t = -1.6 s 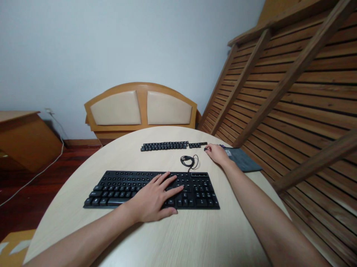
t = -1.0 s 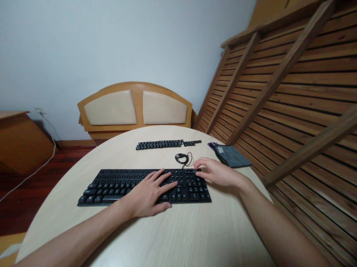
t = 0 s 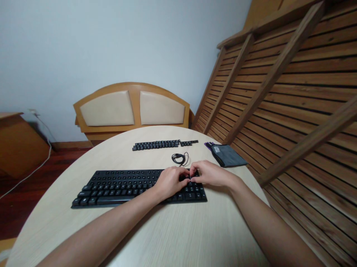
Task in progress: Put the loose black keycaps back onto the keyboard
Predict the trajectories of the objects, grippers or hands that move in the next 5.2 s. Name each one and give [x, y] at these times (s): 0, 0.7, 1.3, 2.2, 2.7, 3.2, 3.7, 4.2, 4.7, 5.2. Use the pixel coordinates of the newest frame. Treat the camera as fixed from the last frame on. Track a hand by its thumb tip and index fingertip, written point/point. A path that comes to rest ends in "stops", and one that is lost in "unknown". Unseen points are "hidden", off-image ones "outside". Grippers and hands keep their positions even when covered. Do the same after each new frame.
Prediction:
black keycap: hidden hidden hidden [193, 144] [193, 146] [195, 161] [186, 177] stops
left hand: [187, 180]/[191, 176] [188, 179]/[193, 176] [192, 185]/[190, 183] [201, 210]/[192, 180] [200, 205]/[190, 179] [196, 198]/[187, 181] [184, 201]/[186, 183] [183, 200]/[188, 179] [183, 201]/[186, 181] [183, 200]/[186, 182]
right hand: [192, 179]/[191, 177] [193, 174]/[189, 170] [191, 172]/[190, 171] [195, 147]/[193, 142] [193, 148]/[193, 146] [195, 162]/[195, 160] [188, 180]/[187, 177] stops

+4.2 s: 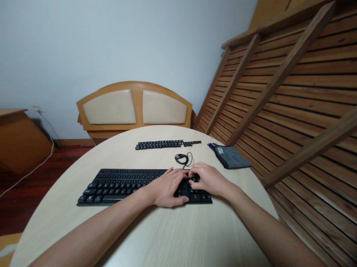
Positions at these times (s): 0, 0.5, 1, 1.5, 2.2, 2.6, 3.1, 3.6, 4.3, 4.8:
black wired keyboard: [148, 186] [148, 186] [148, 186] [162, 186] stops
black keycap: hidden hidden hidden [192, 145] [192, 144] [192, 145] [197, 149] [197, 176] [196, 179] [196, 180]
left hand: [187, 202]/[192, 180] [187, 202]/[190, 182] [187, 201]/[190, 183] [173, 199]/[177, 175] [174, 200]/[178, 177] [174, 201]/[178, 177] [173, 201]/[181, 181] [175, 199]/[182, 182] unknown
right hand: [192, 182]/[191, 179] [190, 181]/[190, 179] [190, 180]/[190, 181] [202, 180]/[202, 181] [195, 148]/[193, 143] [194, 148]/[193, 145] [198, 149]/[198, 148] [198, 179]/[197, 178] stops

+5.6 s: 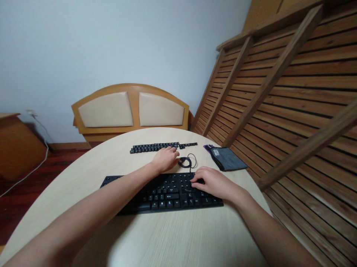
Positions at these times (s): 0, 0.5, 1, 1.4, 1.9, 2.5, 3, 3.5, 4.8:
black keycap: [183, 147] [184, 146] [186, 147] [188, 150] [188, 162] [189, 182] [189, 183] stops
left hand: [179, 159]/[177, 158] [185, 152]/[187, 149] [186, 152]/[187, 152] [189, 156]/[188, 150] [186, 163]/[188, 164] [187, 183]/[189, 183] [188, 186]/[189, 184] [186, 186]/[189, 185] [191, 190]/[188, 190]

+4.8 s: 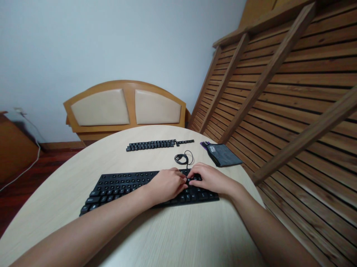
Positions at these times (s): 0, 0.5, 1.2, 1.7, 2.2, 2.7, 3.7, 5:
black wired keyboard: [152, 189] [154, 190] [156, 189] [156, 189] [156, 189] [156, 189] [156, 189] [175, 180]
black keycap: [178, 145] [178, 145] [178, 145] [177, 145] [177, 152] [180, 177] [179, 180] hidden
left hand: [188, 186]/[185, 186] [186, 200]/[188, 181] [166, 208]/[168, 181] [164, 208]/[167, 180] [163, 206]/[167, 180] stops
right hand: [189, 183]/[188, 180] [188, 178]/[188, 179] [182, 146]/[181, 144] [179, 147]/[178, 145] [178, 153]/[178, 152] [181, 179]/[180, 178] [181, 181]/[179, 179] [195, 175]/[194, 172]

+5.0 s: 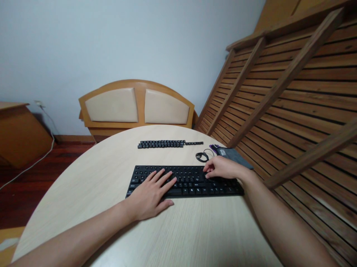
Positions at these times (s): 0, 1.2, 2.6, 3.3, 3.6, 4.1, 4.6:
black keycap: [182, 145] [185, 152] [199, 173] [199, 173] [198, 174] hidden hidden
right hand: [206, 177]/[204, 174] [187, 153]/[187, 152] [200, 175]/[196, 173] [197, 171]/[199, 173] [197, 172]/[200, 173] [197, 172]/[199, 174] [189, 155]/[188, 153]

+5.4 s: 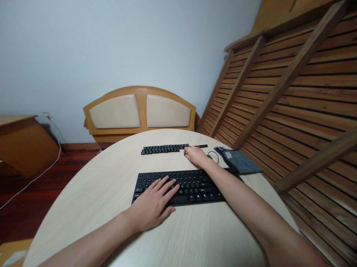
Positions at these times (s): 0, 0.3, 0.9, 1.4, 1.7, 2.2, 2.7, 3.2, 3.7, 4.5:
black keycap: [185, 153] [190, 159] [198, 177] [198, 179] [198, 180] [198, 180] [200, 181] [200, 181] [200, 181] hidden
right hand: [186, 155]/[184, 153] [192, 160]/[189, 158] [199, 178]/[195, 176] [200, 179]/[195, 177] [199, 180]/[195, 178] [199, 180]/[197, 180] [201, 180]/[201, 182] [206, 180]/[199, 182] [205, 179]/[200, 184] [180, 155]/[178, 148]

